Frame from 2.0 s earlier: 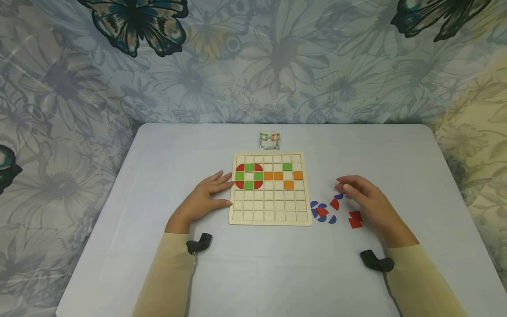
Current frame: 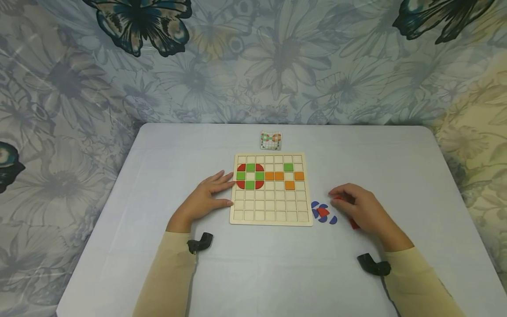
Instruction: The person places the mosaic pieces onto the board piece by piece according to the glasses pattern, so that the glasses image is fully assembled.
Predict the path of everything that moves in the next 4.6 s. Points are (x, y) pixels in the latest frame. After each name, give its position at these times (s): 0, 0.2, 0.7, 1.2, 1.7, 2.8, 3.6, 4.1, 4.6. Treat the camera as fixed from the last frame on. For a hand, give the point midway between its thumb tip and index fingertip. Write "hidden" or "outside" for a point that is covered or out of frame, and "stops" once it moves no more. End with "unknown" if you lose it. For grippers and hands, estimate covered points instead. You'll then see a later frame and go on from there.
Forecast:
red quarter-circle mosaic piece: (337, 198) (337, 195) (331, 188) (311, 178) (291, 170) (279, 168) stops
right hand: (339, 200) (341, 197) (337, 182) (318, 173) (300, 167) (287, 166) (286, 164) (284, 160) (302, 154)

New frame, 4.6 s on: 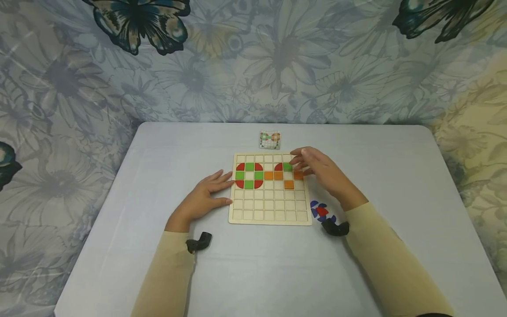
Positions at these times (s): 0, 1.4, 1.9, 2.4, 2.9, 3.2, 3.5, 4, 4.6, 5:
red quarter-circle mosaic piece: (353, 215) (353, 215) (357, 216) (360, 216) (361, 216) (362, 212) (359, 199) (340, 186) (312, 175) (303, 167)
right hand: (301, 153) (365, 190) (365, 211) (366, 219) (366, 219) (364, 215) (360, 202) (341, 188) (320, 175) (312, 166)

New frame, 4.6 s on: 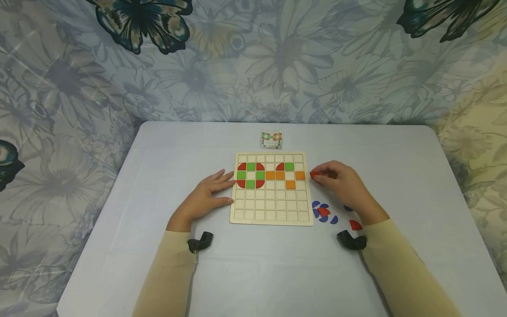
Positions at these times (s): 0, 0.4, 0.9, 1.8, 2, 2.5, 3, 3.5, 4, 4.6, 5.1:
red quarter-circle mosaic piece: (314, 175) (305, 167) (299, 166) stops
red quarter-circle mosaic piece: (324, 211) (324, 211) (324, 211) (324, 211) (324, 211) (324, 211) (324, 211) (323, 211) (323, 211) (332, 204) (335, 201)
right hand: (322, 175) (314, 166) (307, 165) (309, 161) (310, 160) (323, 163) (335, 180) (331, 201) (328, 204) (337, 201) (341, 204)

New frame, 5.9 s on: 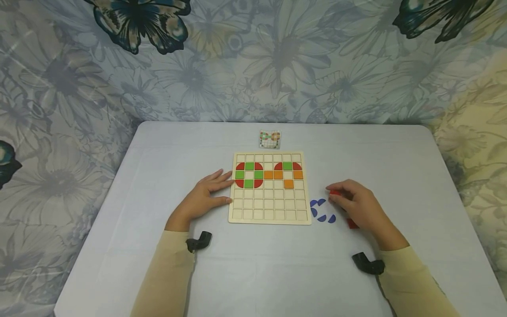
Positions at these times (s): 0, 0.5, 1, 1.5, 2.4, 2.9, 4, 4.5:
red quarter-circle mosaic piece: (334, 192) (323, 190) (299, 187) (282, 184) stops
right hand: (336, 195) (327, 192) (304, 186) (289, 181) (283, 182) (284, 182) (300, 172) (316, 171)

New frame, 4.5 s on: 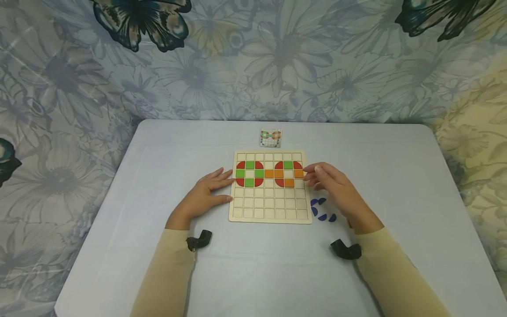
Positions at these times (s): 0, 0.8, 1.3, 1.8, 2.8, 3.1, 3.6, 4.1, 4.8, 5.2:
red quarter-circle mosaic piece: (354, 224) (354, 224) (354, 224) (354, 224) (356, 219) (356, 218) (358, 215) (352, 206) (321, 191) (305, 185)
right hand: (317, 171) (345, 176) (360, 184) (359, 199) (362, 220) (361, 220) (361, 217) (354, 208) (328, 192) (315, 184)

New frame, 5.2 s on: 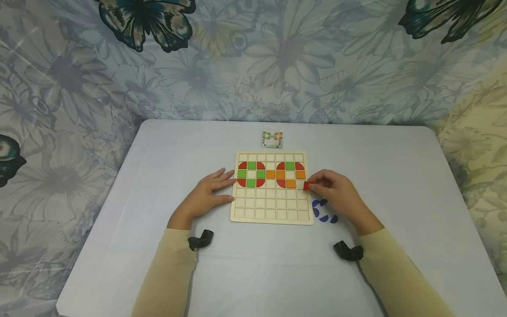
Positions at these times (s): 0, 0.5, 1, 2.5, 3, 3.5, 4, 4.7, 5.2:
blue semicircle mosaic piece: (323, 202) (323, 202) (323, 202) (323, 202) (323, 201) (325, 201) (328, 200) (331, 197) (332, 193)
right hand: (316, 185) (309, 182) (312, 177) (338, 183) (330, 199) (331, 202) (336, 202) (336, 198) (339, 194)

